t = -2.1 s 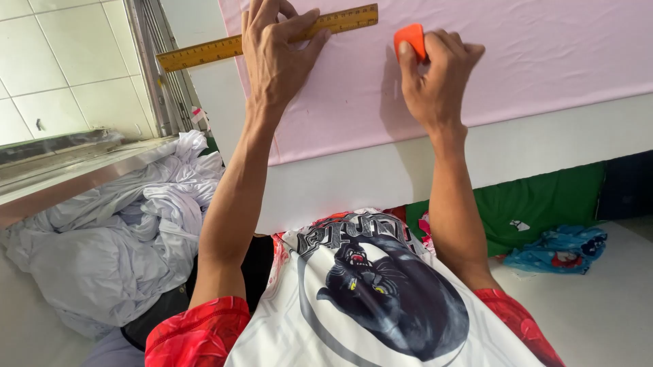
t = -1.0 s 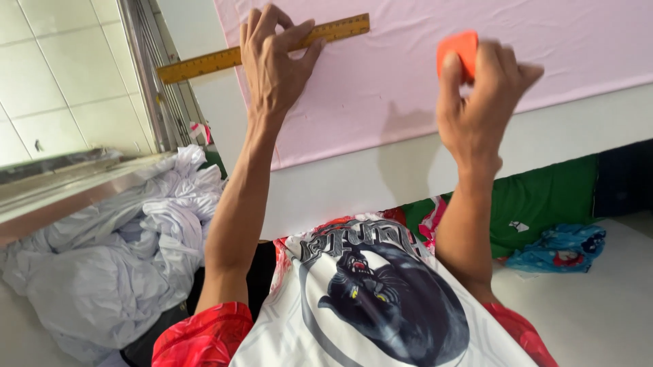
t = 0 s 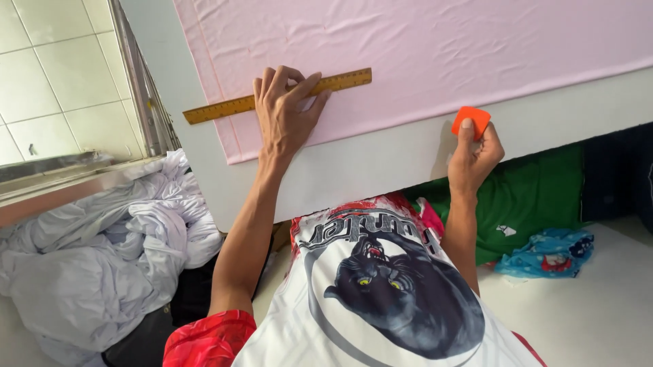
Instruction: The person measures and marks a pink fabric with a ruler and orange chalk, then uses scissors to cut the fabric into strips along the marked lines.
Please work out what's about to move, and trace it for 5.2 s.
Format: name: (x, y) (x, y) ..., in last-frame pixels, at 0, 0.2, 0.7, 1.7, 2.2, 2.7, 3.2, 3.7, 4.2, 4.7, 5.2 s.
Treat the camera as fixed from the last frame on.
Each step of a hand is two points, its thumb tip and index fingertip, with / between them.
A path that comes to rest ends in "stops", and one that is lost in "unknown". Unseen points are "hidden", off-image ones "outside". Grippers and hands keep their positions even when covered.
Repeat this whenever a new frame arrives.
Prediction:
yellow ruler: (278, 97) (280, 95) (282, 96) (280, 95) (280, 95) (278, 97) (268, 57) (267, 28) (264, 28) stops
orange tailor's chalk: (471, 122) (477, 117) (455, 104) (396, 89) (386, 84) (377, 79) (433, 74) (430, 77) (424, 74) (416, 65) (381, 17)
left hand: (328, 89)/(320, 77) (330, 88)/(323, 79) (330, 88)/(323, 78) (329, 88)/(322, 78) (329, 87)/(323, 76) (328, 87)/(323, 76) (319, 45)/(307, 34) (319, 21)/(310, 5) stops
right hand: (471, 121)/(461, 136) (476, 114)/(465, 125) (452, 104)/(451, 117) (393, 89)/(404, 109) (384, 82)/(394, 103) (375, 80)/(384, 96) (432, 73)/(442, 97) (427, 75)/(439, 98) (421, 72)/(434, 97) (415, 65)/(426, 87) (383, 17)/(393, 40)

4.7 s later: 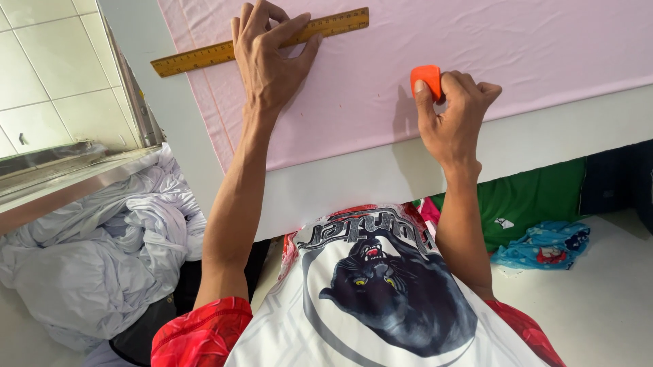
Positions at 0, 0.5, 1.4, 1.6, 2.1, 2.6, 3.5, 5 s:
yellow ruler: (261, 43) (259, 43) (258, 44) (270, 58) (323, 99) (325, 99) (328, 100) (312, 35)
orange tailor's chalk: (426, 84) (390, 30) (424, 17) (478, 81) (510, 135) (533, 132) (455, 102) (468, 126)
left hand: (318, 32)/(310, 18) (318, 30)/(309, 15) (318, 32)/(309, 14) (329, 46)/(318, 34) (372, 94)/(367, 83) (375, 93)/(369, 82) (377, 92)/(373, 82) (368, 25)/(361, 11)
right hand: (425, 83)/(435, 107) (392, 31)/(402, 56) (420, 21)/(430, 42) (479, 80)/(485, 109) (507, 133)/(525, 132) (532, 134)/(528, 116) (454, 100)/(466, 135) (471, 125)/(466, 144)

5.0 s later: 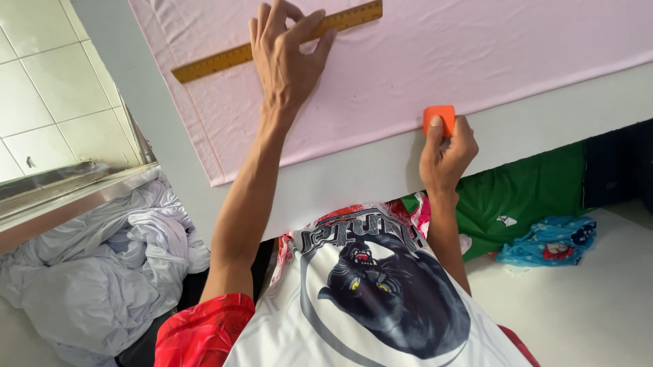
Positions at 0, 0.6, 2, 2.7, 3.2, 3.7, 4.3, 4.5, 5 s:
yellow ruler: (278, 42) (278, 33) (275, 34) (273, 34) (271, 34) (244, 45) (161, 127) (165, 125) (195, 116)
orange tailor's chalk: (439, 120) (446, 119) (449, 115) (397, 13) (388, 8) (434, 96) (437, 141) stops
left hand: (332, 29)/(323, 16) (332, 22)/(322, 8) (331, 24)/(323, 7) (329, 20)/(320, 4) (329, 22)/(321, 6) (300, 23)/(288, 8) (202, 106)/(162, 81) (210, 109)/(163, 79) (257, 109)/(168, 62)
right hand: (441, 119)/(440, 138) (448, 117)/(441, 135) (451, 112)/(444, 129) (397, 11)/(412, 38) (389, 9)/(392, 17) (434, 93)/(444, 118) (438, 139)/(437, 158) stops

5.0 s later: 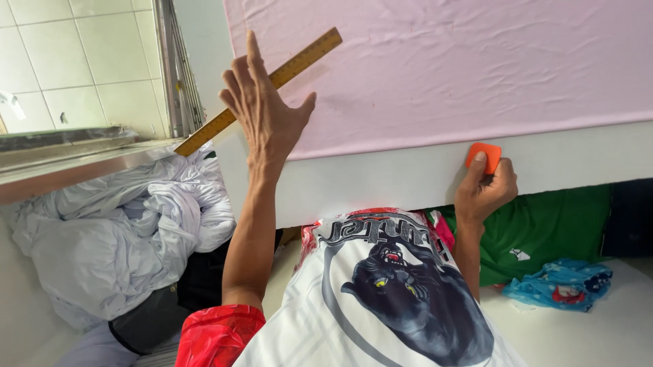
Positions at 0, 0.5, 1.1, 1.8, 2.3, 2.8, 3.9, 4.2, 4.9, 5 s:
yellow ruler: (258, 93) (294, 76) (364, 54) (405, 47) (405, 92) stops
orange tailor's chalk: (484, 158) (485, 159) (484, 160) (488, 160) (488, 160) (488, 159) (524, 125) (516, 95) (510, 89) (545, 87)
left hand: (314, 97)/(248, 35) (358, 96)/(296, 19) (421, 89)/outside (450, 46)/(456, 31) (442, 90)/(458, 75) (444, 89)/(460, 75) (445, 88)/(461, 78) (443, 90)/(460, 77) (437, 88)/(460, 75) (442, 87)/(462, 75)
right hand: (486, 155)/(482, 178) (488, 156)/(483, 181) (487, 157)/(481, 181) (492, 157)/(484, 181) (491, 156)/(486, 181) (490, 155)/(485, 181) (525, 121)/(524, 149) (517, 92)/(515, 115) (511, 91)/(509, 106) (547, 89)/(544, 105)

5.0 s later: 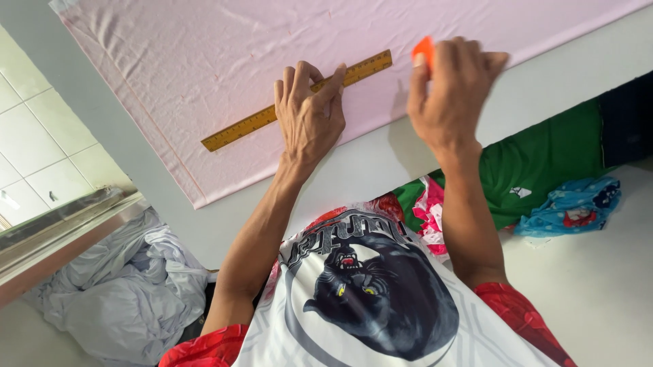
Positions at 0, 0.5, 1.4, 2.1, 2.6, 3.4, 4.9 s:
yellow ruler: (297, 101) (266, 37) (265, 32) (263, 30) (263, 33) (344, 59) (378, 19)
orange tailor's chalk: (424, 55) (410, 60) (401, 38) outside outside (412, 156) (431, 130)
left hand: (334, 81)/(345, 64) (305, 16)/outside (306, 13)/outside (309, 10)/outside (305, 15)/outside outside (377, 12)/outside
right hand: (424, 57)/(432, 72) (410, 59)/(419, 78) (400, 38)/(411, 59) outside/(399, 2) outside (382, 145)/(398, 118) (411, 109)/(417, 99)

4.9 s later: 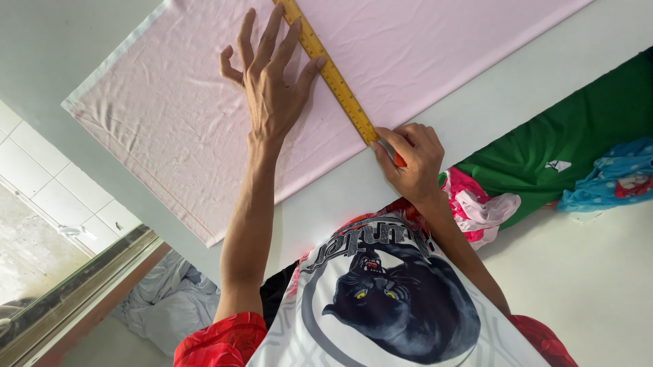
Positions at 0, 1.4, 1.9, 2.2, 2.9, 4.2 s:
left hand: (322, 54)/(301, 24) (323, 53)/(304, 24) (324, 53)/(303, 26) (324, 54)/(304, 26) (323, 54)/(302, 24) (351, 102)/(302, 21)

